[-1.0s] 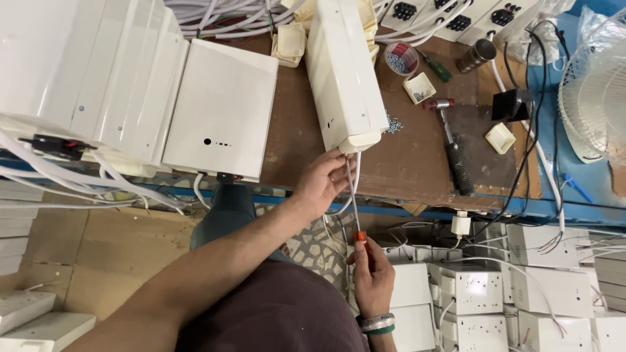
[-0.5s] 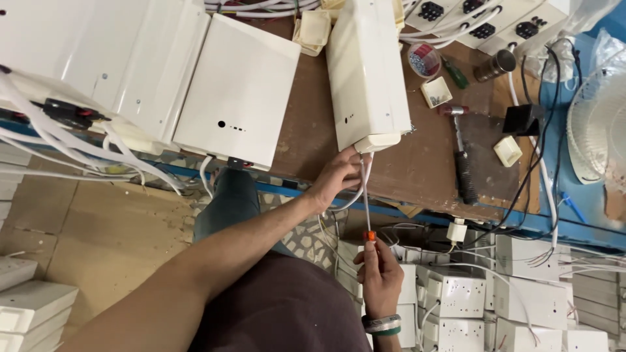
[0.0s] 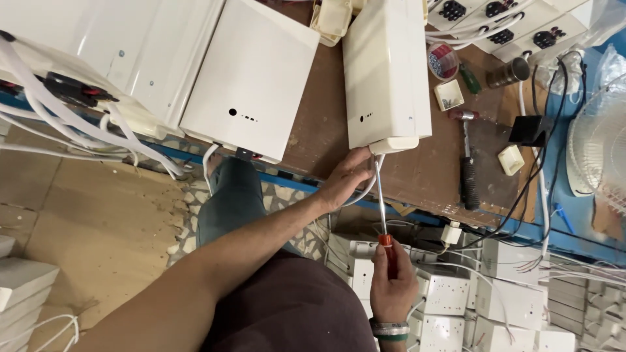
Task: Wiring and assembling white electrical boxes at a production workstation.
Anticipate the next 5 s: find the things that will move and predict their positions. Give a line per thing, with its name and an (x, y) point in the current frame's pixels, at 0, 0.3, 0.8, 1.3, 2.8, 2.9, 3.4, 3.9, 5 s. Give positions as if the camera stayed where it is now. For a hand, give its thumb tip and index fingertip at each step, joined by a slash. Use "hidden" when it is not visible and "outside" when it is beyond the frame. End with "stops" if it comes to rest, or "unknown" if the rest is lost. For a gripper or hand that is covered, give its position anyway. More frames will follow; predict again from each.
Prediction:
screwdriver with red-orange handle: (384, 233) (391, 228) (383, 225) (386, 223) (386, 216) (381, 214) (381, 216) (378, 217) (376, 213)
left hand: (369, 173)/(379, 149) (375, 171)/(381, 149) (375, 171)/(381, 148) (376, 176)/(380, 151) (384, 154)/(385, 160) (382, 152)/(383, 157) stops
right hand: (380, 249)/(388, 239) (381, 246)/(400, 231) (376, 239)/(383, 230) (378, 235)/(387, 227) (387, 247)/(383, 240) (380, 245)/(380, 241) (383, 243)/(373, 246) (383, 242)/(362, 246) (374, 235)/(367, 238)

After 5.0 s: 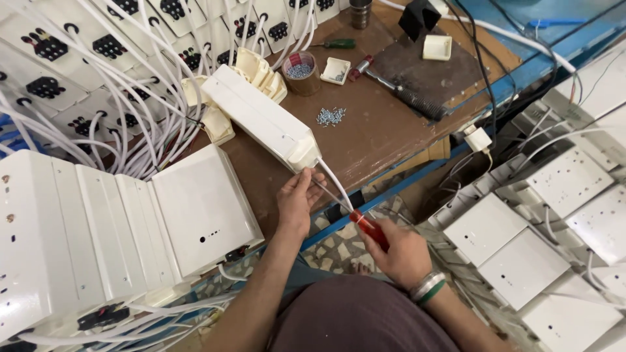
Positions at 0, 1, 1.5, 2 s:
right hand: (366, 232)/(370, 237) (364, 233)/(367, 233) (367, 230)/(363, 243) (369, 225)/(358, 247)

